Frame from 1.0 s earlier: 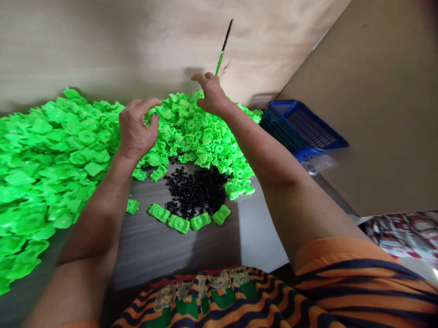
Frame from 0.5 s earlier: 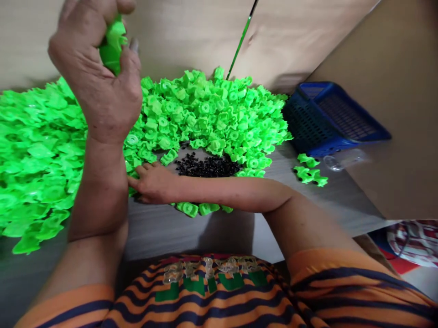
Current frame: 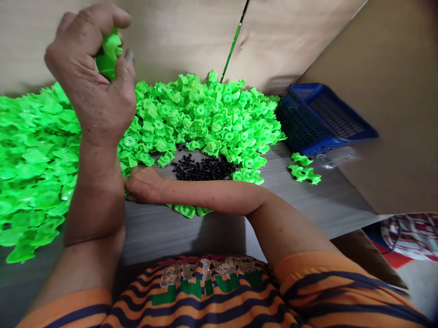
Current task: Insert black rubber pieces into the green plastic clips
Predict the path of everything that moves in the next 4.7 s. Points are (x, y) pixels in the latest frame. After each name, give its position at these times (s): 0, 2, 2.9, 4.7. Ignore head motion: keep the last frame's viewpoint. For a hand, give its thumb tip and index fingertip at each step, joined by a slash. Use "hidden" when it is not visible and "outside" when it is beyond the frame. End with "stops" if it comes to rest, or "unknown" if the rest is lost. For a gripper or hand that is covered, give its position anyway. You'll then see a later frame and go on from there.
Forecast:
green plastic clip: (109, 55) hidden (99, 51) hidden
right hand: (127, 192)/(125, 182) (128, 187)/(116, 173) (133, 171)/(128, 167) (166, 163)/(161, 163)

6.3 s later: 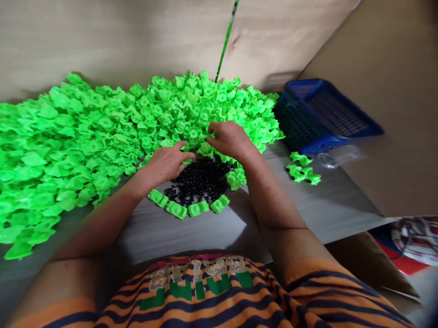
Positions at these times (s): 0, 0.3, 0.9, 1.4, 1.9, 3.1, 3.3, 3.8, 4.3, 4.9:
green plastic clip: hidden hidden hidden hidden hidden hidden (143, 172) (142, 174) (142, 174) (157, 161)
left hand: (181, 162)/(191, 157) (169, 158)/(175, 157) (153, 141)/(159, 133) (156, 143)/(160, 132) (164, 189)/(172, 185) (142, 176)/(148, 169) (136, 174)/(137, 165) (139, 179)/(134, 182) (139, 178)/(144, 163) (141, 184)/(147, 179)
right hand: (208, 136)/(205, 134) (205, 139)/(201, 136) (201, 146)/(198, 142) (215, 145)/(209, 142) (197, 179)/(191, 178) (194, 173)/(192, 172) (172, 175)/(170, 177) (151, 174)/(151, 177) (150, 174)/(150, 176) (163, 169)/(162, 171)

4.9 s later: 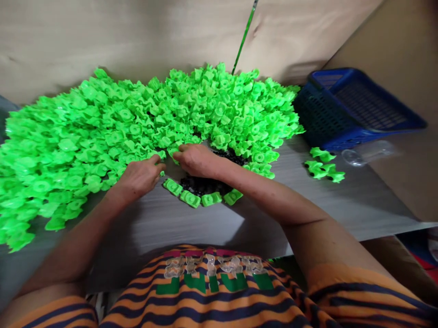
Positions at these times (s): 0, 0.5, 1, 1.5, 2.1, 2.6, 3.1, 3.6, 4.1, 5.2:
green plastic clip: (174, 152) (206, 128) (217, 123) (219, 124) hidden hidden hidden hidden hidden hidden
green plastic clip: hidden (170, 165) (159, 174) (161, 176) (169, 173) stops
green plastic clip: hidden hidden hidden hidden hidden (193, 115) (178, 98) (171, 95) (191, 118) (207, 134)
green plastic clip: hidden hidden hidden hidden hidden hidden (150, 98) (143, 96) (169, 113) (192, 135)
left hand: (158, 173)/(163, 170) (158, 170)/(167, 161) (162, 171)/(166, 171) (159, 169)/(165, 169) (156, 149)/(160, 143) (200, 113)/(194, 101) (178, 102)/(176, 84) (173, 97)/(169, 82) (197, 117)/(194, 104) (207, 137)/(210, 124)
right hand: (179, 160)/(178, 162) (215, 137)/(208, 141) (220, 133)/(215, 134) (226, 132)/(218, 135) (248, 113)/(246, 111) (249, 116)/(247, 96) (194, 153)/(190, 154) (227, 103)/(215, 106) (211, 153)/(207, 155) (214, 133)/(215, 135)

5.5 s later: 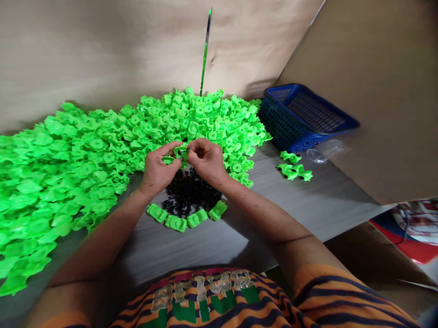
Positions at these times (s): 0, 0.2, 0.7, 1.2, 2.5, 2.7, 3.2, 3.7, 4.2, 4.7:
green plastic clip: (181, 153) (182, 153) (181, 155) (182, 153) (181, 153) (181, 153) (180, 153) (180, 154) (173, 148) (171, 148)
green plastic clip: (168, 159) (169, 160) (166, 159) (167, 158) (165, 160) (165, 159) (163, 159) (164, 159) (161, 163) (159, 165)
left hand: (180, 157)/(184, 145) (180, 159)/(186, 146) (182, 157)/(183, 144) (181, 156)/(184, 144) (182, 156)/(183, 145) (182, 156)/(184, 147) (179, 153)/(182, 149) (181, 153)/(184, 147) (168, 140)/(170, 133) (172, 144)/(172, 134)
right hand: (188, 151)/(189, 154) (186, 152)/(188, 154) (187, 153)/(191, 158) (187, 153)/(190, 159) (187, 154)/(189, 161) (187, 153)/(190, 160) (187, 153)/(187, 160) (185, 153)/(189, 160) (181, 156)/(184, 159) (182, 172)/(180, 174)

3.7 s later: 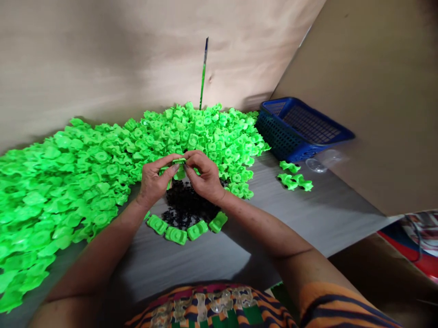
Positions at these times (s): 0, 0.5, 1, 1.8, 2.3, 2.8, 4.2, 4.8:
green plastic clip: (179, 167) (173, 160) (172, 160) (169, 158) (170, 160) (167, 159) (180, 163) (176, 160)
green plastic clip: (164, 171) (161, 174) (159, 176) (158, 176) (159, 176) (157, 177) (165, 181) (161, 170)
left hand: (180, 165)/(183, 159) (168, 153)/(171, 146) (172, 156)/(172, 147) (168, 155)/(168, 147) (170, 156)/(169, 148) (167, 155)/(167, 146) (182, 172)/(183, 153) (179, 169)/(178, 146)
right hand: (185, 165)/(188, 172) (181, 167)/(184, 171) (182, 183)/(180, 185) (181, 186)/(176, 190) (184, 175)/(187, 174) (191, 174)/(187, 177) (188, 172)/(183, 175) (181, 169)/(183, 170)

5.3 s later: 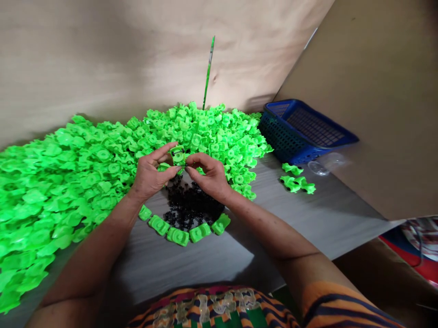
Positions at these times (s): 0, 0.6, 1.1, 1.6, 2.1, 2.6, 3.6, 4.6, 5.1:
green plastic clip: (179, 158) (181, 158) (181, 158) (178, 158) (178, 158) (182, 162) (228, 194) (229, 197) hidden
green plastic clip: (163, 168) (165, 167) (166, 168) (165, 168) (163, 175) (161, 174) (170, 169) (181, 163) (185, 167)
left hand: (183, 168)/(179, 143) (183, 168)/(181, 144) (185, 170)/(181, 145) (183, 169)/(180, 144) (182, 161)/(179, 146) (171, 151)/(172, 149) (179, 162)/(176, 153) (183, 164)/(181, 151) (189, 176)/(190, 156)
right hand: (185, 167)/(186, 166) (185, 166)/(185, 165) (184, 167)/(188, 165) (179, 169)/(187, 165) (178, 167)/(186, 158) (182, 164)/(189, 160) (220, 181)/(215, 181) (189, 173)/(192, 169) (187, 168)/(188, 167)

